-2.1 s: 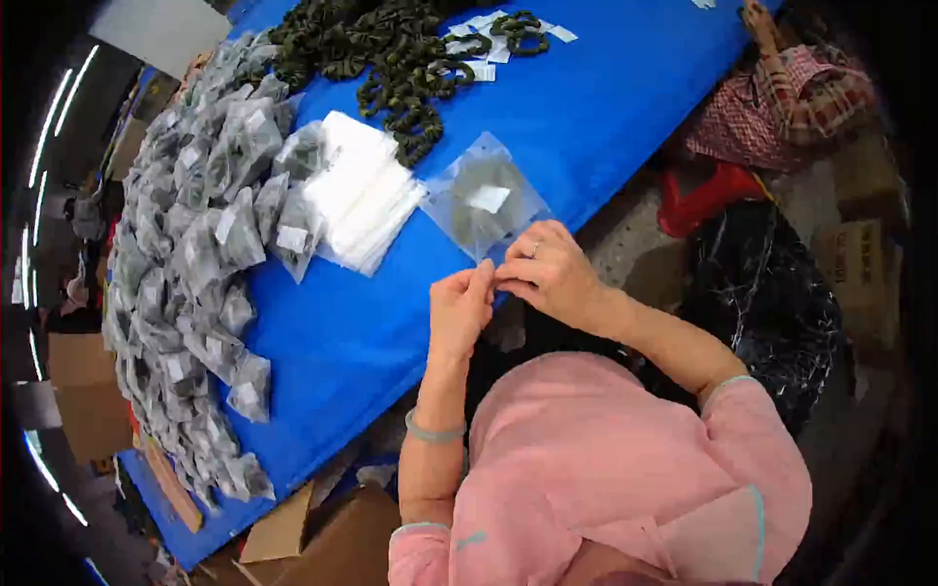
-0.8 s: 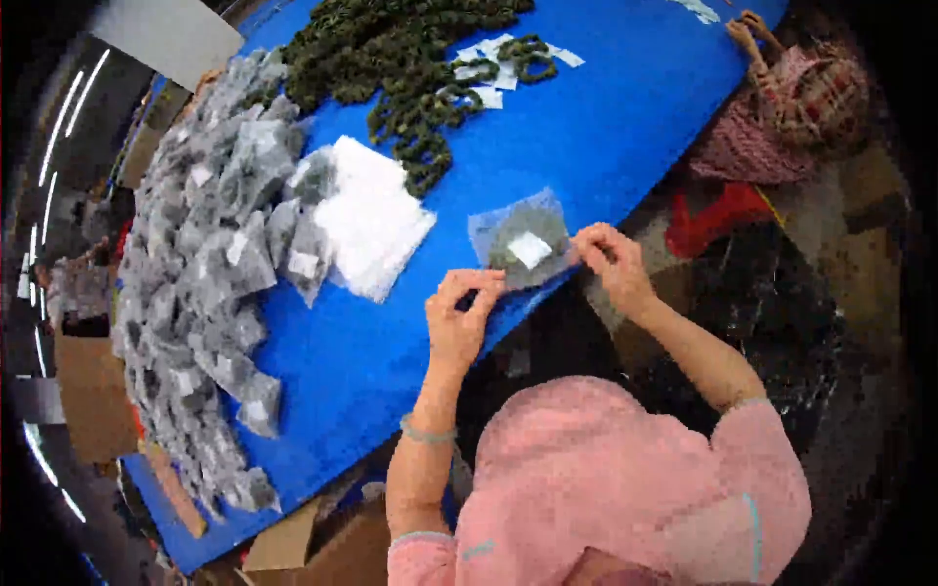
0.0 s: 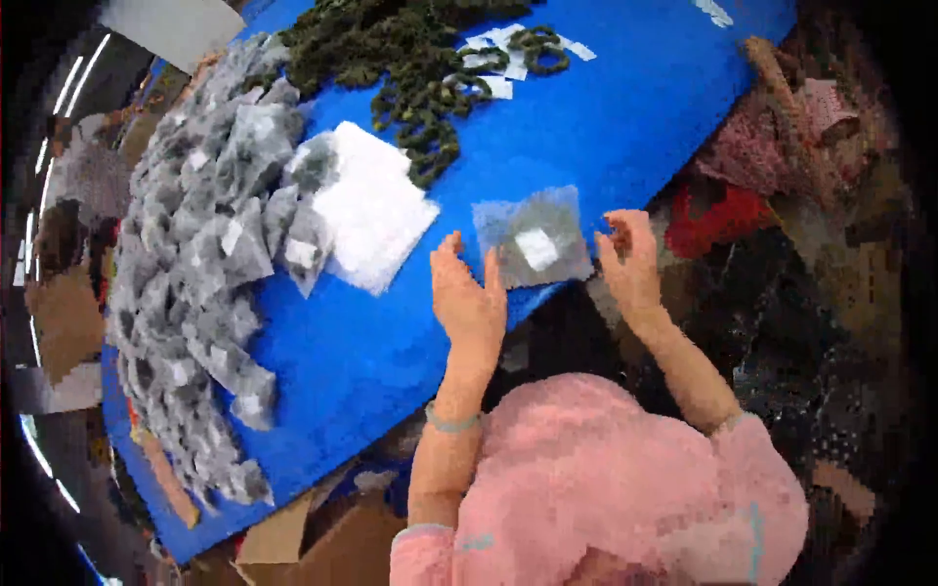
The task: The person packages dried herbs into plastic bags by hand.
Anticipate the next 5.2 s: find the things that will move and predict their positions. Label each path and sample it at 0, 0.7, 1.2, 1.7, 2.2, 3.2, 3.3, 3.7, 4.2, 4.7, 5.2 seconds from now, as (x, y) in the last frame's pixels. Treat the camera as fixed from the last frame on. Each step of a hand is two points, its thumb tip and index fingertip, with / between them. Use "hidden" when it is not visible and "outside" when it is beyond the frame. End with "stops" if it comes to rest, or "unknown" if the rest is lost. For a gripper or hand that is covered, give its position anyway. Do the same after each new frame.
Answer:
clear bag with green contents: (533, 240) (143, 342) (154, 350) (179, 369) stops
clear plastic bag: hidden hidden hidden hidden hidden (371, 177) (384, 186) (384, 192) (377, 187) (382, 196) (466, 214)
dark green scrunchie bundle: hidden hidden hidden hidden (462, 90) (534, 126) (536, 128) (531, 121) (527, 152) (522, 189) (515, 232)
left hand: (497, 259)/(466, 244) (133, 316)/(125, 353) (151, 334)/(144, 361) (187, 359)/(165, 372) (292, 286)/(272, 266) (364, 205)/(365, 204) (376, 212)/(377, 211) (388, 223)/(388, 216) (389, 219)/(387, 212) (383, 222)/(381, 217) (472, 246)/(472, 249)
right hand: (602, 231)/(600, 226) (466, 80)/(463, 77) (485, 51)/(481, 47) (512, 96)/(507, 88) (458, 107)/(450, 70) (543, 142)/(524, 112) (543, 146)/(526, 117) (539, 133)/(518, 111) (398, 52)/(375, 34) (420, 3)/outside (552, 251)/(531, 207)

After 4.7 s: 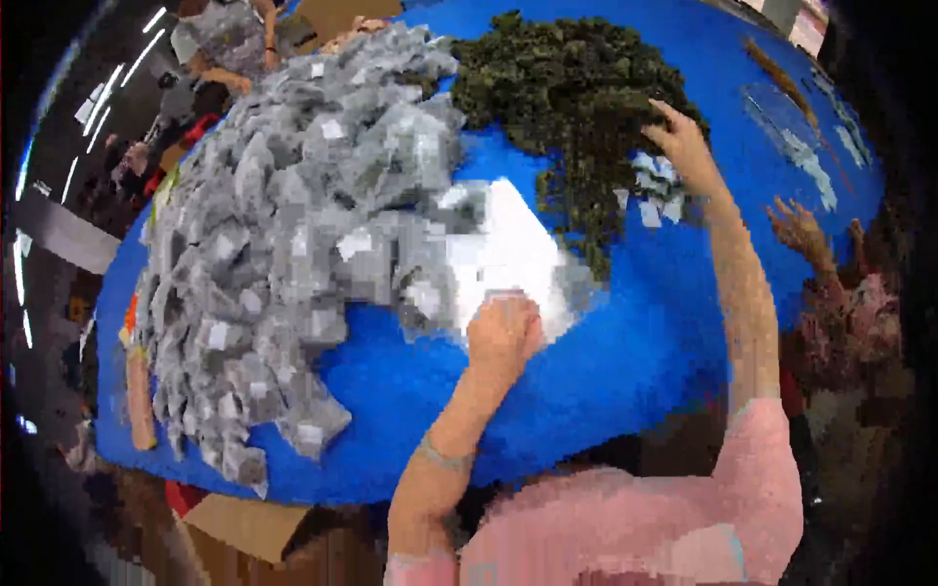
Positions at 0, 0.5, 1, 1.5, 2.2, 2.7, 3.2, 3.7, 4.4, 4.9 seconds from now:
clear plastic bag: (539, 290) (601, 336) (630, 348) (620, 308) (615, 318) (667, 341) (656, 344) (642, 340) (645, 324) (637, 316)
dark green scrunchie bundle: (648, 331) (632, 367) (628, 372) (610, 339) (612, 318) (658, 334) (655, 332) (642, 329) (641, 327) (629, 316)
left hand: (529, 314)/(531, 310) (597, 371)/(594, 372) (634, 373)/(641, 369) (630, 360)/(634, 344) (624, 349)/(621, 338) (644, 386)/(617, 345) (626, 395)/(611, 379) (631, 399)/(627, 413) (630, 321)/(612, 293) (639, 304)/(619, 280)
right hand: (645, 121)/(634, 100) (654, 398)/(658, 359) (641, 391)/(645, 363) (630, 369)/(637, 341) (621, 350)/(632, 314) (658, 393)/(664, 355) (659, 399)/(660, 386) (670, 380)/(671, 372) (658, 354)/(656, 335) (640, 368)/(638, 348)

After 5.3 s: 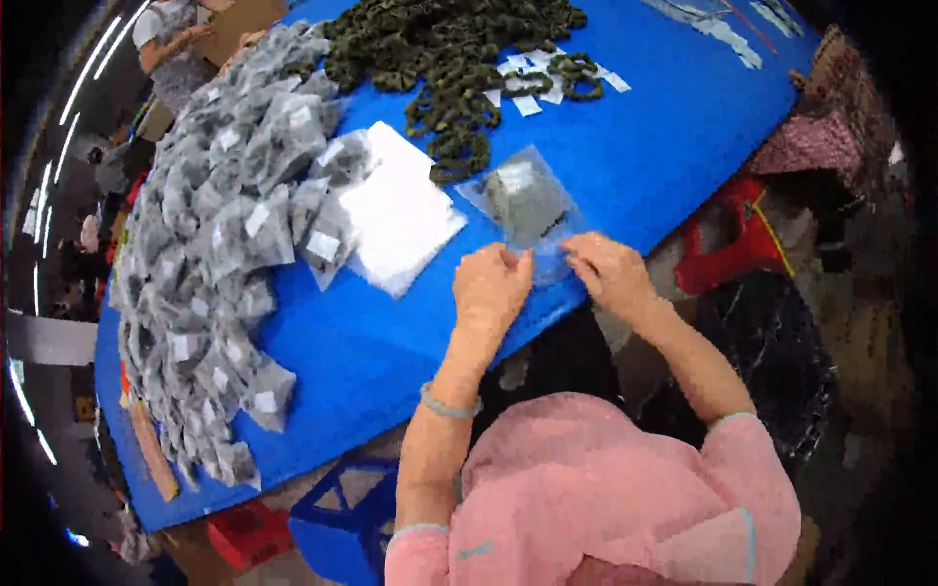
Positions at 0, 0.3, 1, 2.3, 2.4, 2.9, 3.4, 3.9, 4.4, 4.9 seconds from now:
clear plastic bag: (523, 205) (523, 208) (529, 213) (546, 223) (547, 224) (532, 213) (529, 221) (533, 236) (175, 273) hidden
dark green scrunchie bundle: (523, 201) (521, 206) (523, 204) (542, 215) (543, 215) (533, 216) (529, 224) (530, 238) hidden hidden
thin dark green scrunchie: hidden hidden hidden hidden hidden hidden hidden hidden (526, 81) (507, 75)
left hand: (521, 250)/(506, 264) (524, 263)/(526, 287) (519, 263)/(525, 284) (517, 268)/(528, 296) (508, 277)/(511, 289) (519, 263)/(520, 256) (494, 242)/(494, 261) (511, 220)/(479, 200) (181, 277)/(157, 300) (327, 244)/(292, 213)
right hand: (581, 258)/(574, 245) (552, 274)/(548, 265) (686, 248)/(687, 248) (795, 305)/(794, 294) (816, 321)/(817, 312) (587, 228)/(586, 228) (571, 213)/(574, 219) (541, 185)/(530, 159) (479, 105)/(472, 85) (511, 80)/(500, 61)

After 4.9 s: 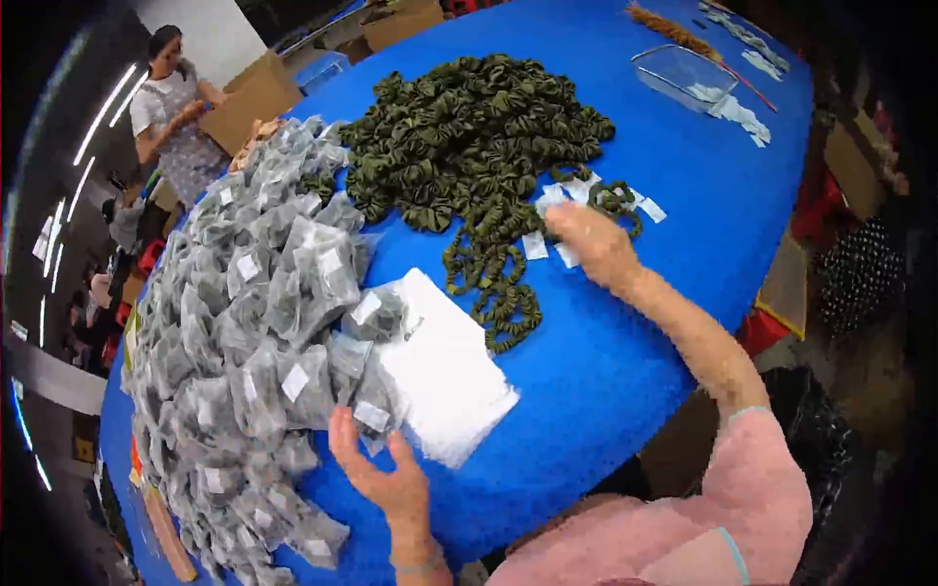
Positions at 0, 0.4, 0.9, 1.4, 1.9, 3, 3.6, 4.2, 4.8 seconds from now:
clear plastic bag: hidden hidden hidden hidden hidden hidden (440, 371) (487, 404) (503, 414)
dark green scrunchie bundle: hidden hidden hidden hidden hidden (569, 174) (618, 367) (659, 340) (565, 429)
thin dark green scrunchie: (554, 227) (550, 304) (550, 304) (530, 309) hidden hidden hidden hidden hidden
left hand: (387, 438)/(348, 413) (434, 420)/(405, 395) (437, 428)/(413, 404) (439, 429)/(419, 407) (441, 429)/(421, 407) (428, 417)/(416, 402) (407, 374)/(407, 378) (467, 413)/(465, 415) (536, 454)/(535, 451)
right hand: (561, 238)/(551, 217) (497, 178)/(503, 157) (567, 258)/(575, 254) (555, 308)/(543, 283) (548, 229)/(538, 206) (546, 170)/(547, 159) (635, 400)/(631, 364) (659, 382)/(662, 345) (583, 451)/(571, 436)

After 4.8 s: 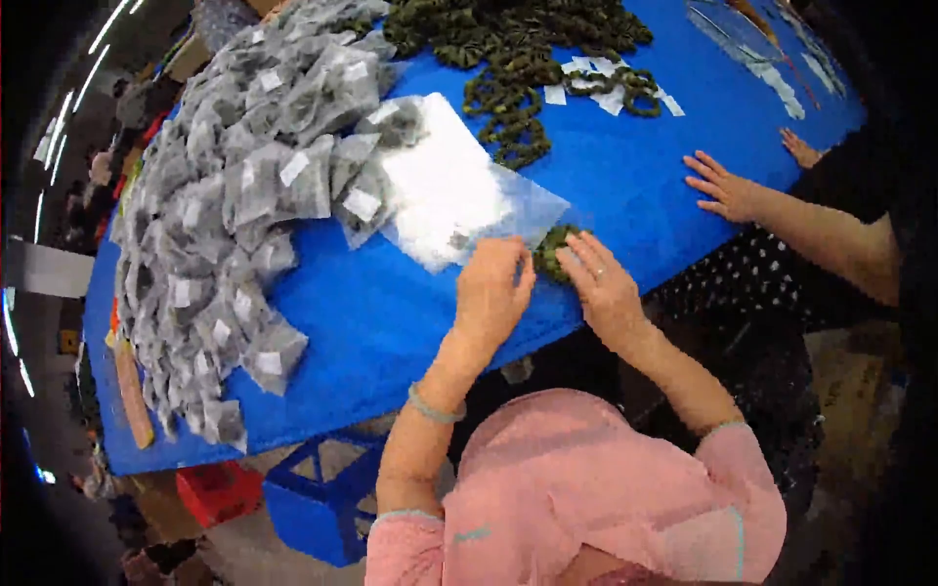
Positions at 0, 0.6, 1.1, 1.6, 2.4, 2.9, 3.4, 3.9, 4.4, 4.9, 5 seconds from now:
clear plastic bag: (498, 217) (462, 227) (475, 224) (535, 248) (536, 252) (554, 274) (577, 301) (581, 279) (579, 290) (597, 291) (581, 284)
dark green scrunchie bundle: (557, 253) (507, 247) (479, 242) (526, 237) (524, 241) (545, 258) (578, 294) (580, 273) (576, 282) (592, 281) hidden
left hand: (524, 267)/(525, 260) (441, 265)/(448, 257) (486, 237)/(502, 236) (547, 275)/(547, 278) (523, 317)/(530, 339) (528, 317)/(539, 336) (499, 315)/(499, 298) (547, 308)/(547, 298) (542, 296)/(535, 310) (603, 335)/(609, 282) (594, 331)/(603, 271)
right hand: (573, 279)/(564, 254) (517, 265)/(501, 240) (501, 270)/(484, 244) (583, 303)/(583, 264) (542, 330)/(541, 323) (696, 331)/(709, 330) (698, 365)/(704, 344) (620, 300)/(619, 300) (618, 283)/(618, 291) (623, 277)/(646, 244) (594, 302)/(603, 255)

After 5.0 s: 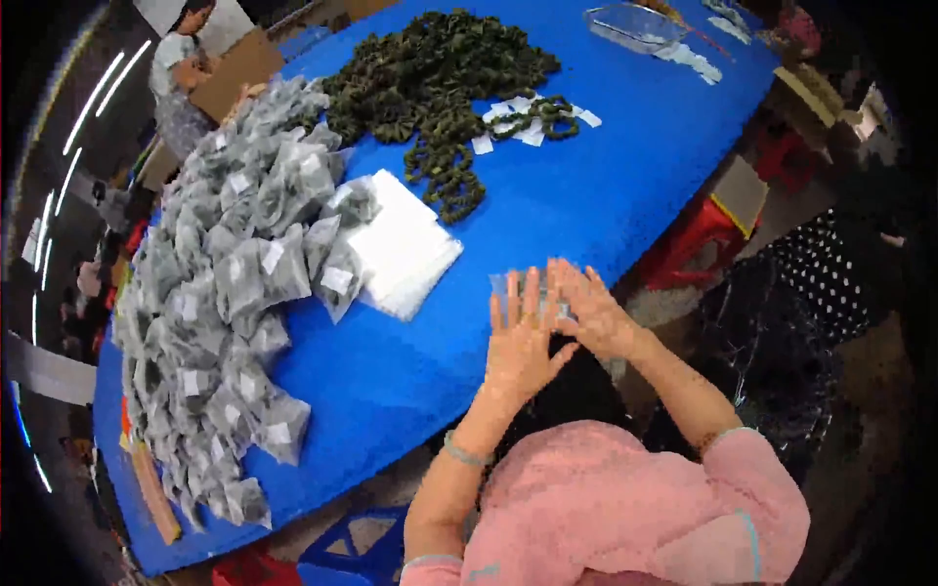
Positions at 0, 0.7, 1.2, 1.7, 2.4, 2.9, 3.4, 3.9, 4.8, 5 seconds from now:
clear plastic bag: (533, 297) (195, 360) (188, 316) (188, 316) hidden hidden hidden hidden hidden hidden
clear plastic bag: hidden hidden hidden hidden hidden hidden hidden (399, 246) (390, 236) (417, 204)
thick dark green scrunchie: hidden hidden (449, 107) (482, 180) (500, 239) (494, 238) (484, 249) (486, 247) (494, 238) (539, 196)
thin dark green scrunchie: (509, 125) (500, 114) (505, 166) (499, 165) hidden hidden hidden hidden hidden hidden
left hand: (564, 340)/(552, 282) (210, 341)/(186, 351) (382, 279)/(355, 246) (490, 260)/(462, 227) (513, 290)/(504, 257) (504, 284)/(500, 252) (473, 269)/(458, 246) (377, 252)/(372, 252) (370, 226)/(368, 227) (411, 228)/(409, 229)
right hand: (557, 314)/(551, 269) (498, 132)/(498, 124) (456, 104)/(459, 103) (500, 171)/(487, 160) (506, 109)/(503, 109) (533, 210)/(517, 183) (506, 240)/(493, 206) (504, 254)/(482, 224) (514, 247)/(502, 215) (546, 226)/(539, 209)

